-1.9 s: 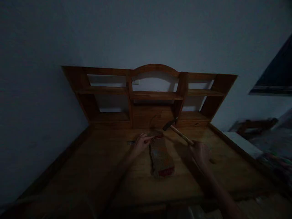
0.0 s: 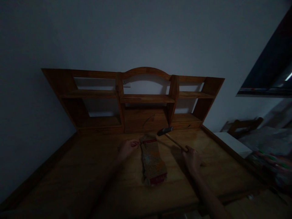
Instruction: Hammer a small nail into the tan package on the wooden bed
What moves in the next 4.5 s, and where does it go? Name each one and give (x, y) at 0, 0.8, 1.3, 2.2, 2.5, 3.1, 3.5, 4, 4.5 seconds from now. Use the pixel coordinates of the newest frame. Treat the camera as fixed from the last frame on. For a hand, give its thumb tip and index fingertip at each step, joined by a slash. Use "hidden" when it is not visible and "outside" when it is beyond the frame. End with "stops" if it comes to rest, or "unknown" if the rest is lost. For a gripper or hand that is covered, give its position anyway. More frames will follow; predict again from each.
wooden-handled hammer: (172, 139) (169, 141) (169, 141) (169, 142) (169, 138) (165, 147) (165, 150) (166, 149) (169, 140)
small metal nail: (138, 144) (146, 146) (147, 146) (147, 149) stops
left hand: (140, 145)/(139, 143) (145, 147)/(147, 148) (146, 148)/(148, 148) (148, 149)/(147, 150) (148, 149)/(147, 150) (147, 149)/(147, 151) (147, 150)/(146, 151) (147, 150)/(147, 151) (147, 149)/(147, 148)
right hand: (185, 150)/(186, 147) (182, 150)/(184, 150) (182, 151)/(183, 149) (183, 148)/(184, 150) (181, 145)/(183, 150) (181, 152)/(181, 155) (180, 154)/(180, 157) (180, 156)/(181, 158) (180, 147)/(182, 152)

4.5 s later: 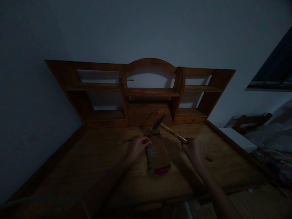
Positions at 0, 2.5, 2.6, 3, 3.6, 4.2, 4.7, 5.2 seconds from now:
wooden-handled hammer: (173, 134) (188, 146) (188, 146) (186, 147) (186, 147) (185, 141) (174, 142) (173, 141)
small metal nail: hidden hidden hidden (148, 139) (151, 143) stops
right hand: (184, 141)/(186, 146) (200, 154)/(201, 156) (199, 155)/(201, 157) (198, 155)/(199, 157) (197, 154)/(199, 157) (196, 151)/(197, 153) (188, 149)/(188, 152) (187, 149)/(186, 152)

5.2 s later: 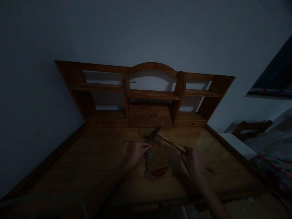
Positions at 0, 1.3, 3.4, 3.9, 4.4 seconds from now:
wooden-handled hammer: (172, 143) (169, 144) (210, 141) (205, 143) (194, 145)
small metal nail: hidden hidden (129, 139) (142, 142) (149, 145)
left hand: (151, 146)/(151, 146) (150, 143)/(150, 144) (130, 139)/(130, 141) (143, 142)/(142, 142) (149, 146)/(149, 146)
right hand: (185, 152)/(184, 155) (182, 151)/(181, 153) (211, 166)/(215, 175) (209, 166)/(212, 173) (207, 165)/(208, 168)

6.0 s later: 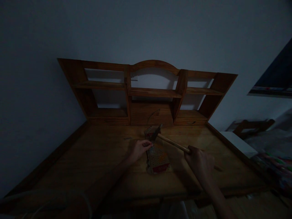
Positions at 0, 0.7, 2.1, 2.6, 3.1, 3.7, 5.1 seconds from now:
wooden-handled hammer: (174, 144) (173, 146) (193, 133) (227, 140) (222, 140) (208, 135) (215, 142)
small metal nail: hidden hidden hidden hidden (126, 133) (135, 139) (153, 147)
right hand: (189, 152)/(189, 154) (187, 155)/(187, 156) (192, 149)/(195, 155) (200, 147)/(204, 156) (196, 148)/(199, 156) (189, 148)/(193, 155) (191, 150)/(194, 158)

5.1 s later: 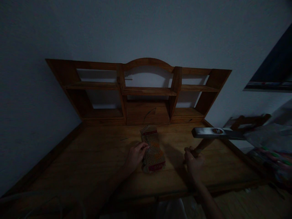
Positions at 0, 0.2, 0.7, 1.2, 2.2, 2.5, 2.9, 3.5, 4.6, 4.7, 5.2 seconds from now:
wooden-handled hammer: (209, 139) (207, 139) (200, 140) (194, 136) (167, 142) (167, 143) (166, 145) (168, 143) (218, 140) (221, 140) (212, 141)
left hand: (148, 147)/(148, 147) (146, 145)/(147, 145) (147, 146)/(148, 146) (148, 147)/(149, 148) (148, 147)/(148, 147) (149, 147)/(149, 148) (148, 148)/(148, 149) (148, 147)/(148, 148) (124, 139)/(122, 139) unknown
right hand: (186, 148)/(189, 155) (185, 149)/(188, 155) (182, 149)/(187, 158) (180, 147)/(183, 155) (183, 148)/(183, 150) (184, 149)/(184, 150) (183, 150)/(183, 152) (183, 151)/(182, 151) (202, 160)/(209, 167) (205, 162)/(212, 168) (204, 162)/(209, 169)

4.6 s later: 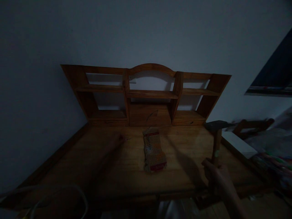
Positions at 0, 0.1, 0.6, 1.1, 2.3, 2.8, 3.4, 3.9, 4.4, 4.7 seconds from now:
wooden-handled hammer: (217, 141) (220, 142) (212, 142) (204, 140) (189, 142) (188, 142) (172, 145) (173, 147) (172, 147) (170, 153)
small metal nail: hidden hidden hidden (144, 141) (150, 148) (151, 149) (151, 149) (150, 149) (150, 149) (149, 151)
right hand: (202, 161)/(209, 168) (205, 162)/(212, 169) (204, 163)/(209, 170) (203, 163)/(208, 171) (194, 164)/(199, 171) (193, 162)/(196, 169) (189, 154)/(189, 155) (187, 156)/(187, 156) (186, 158)/(185, 157) (185, 161)/(184, 161)

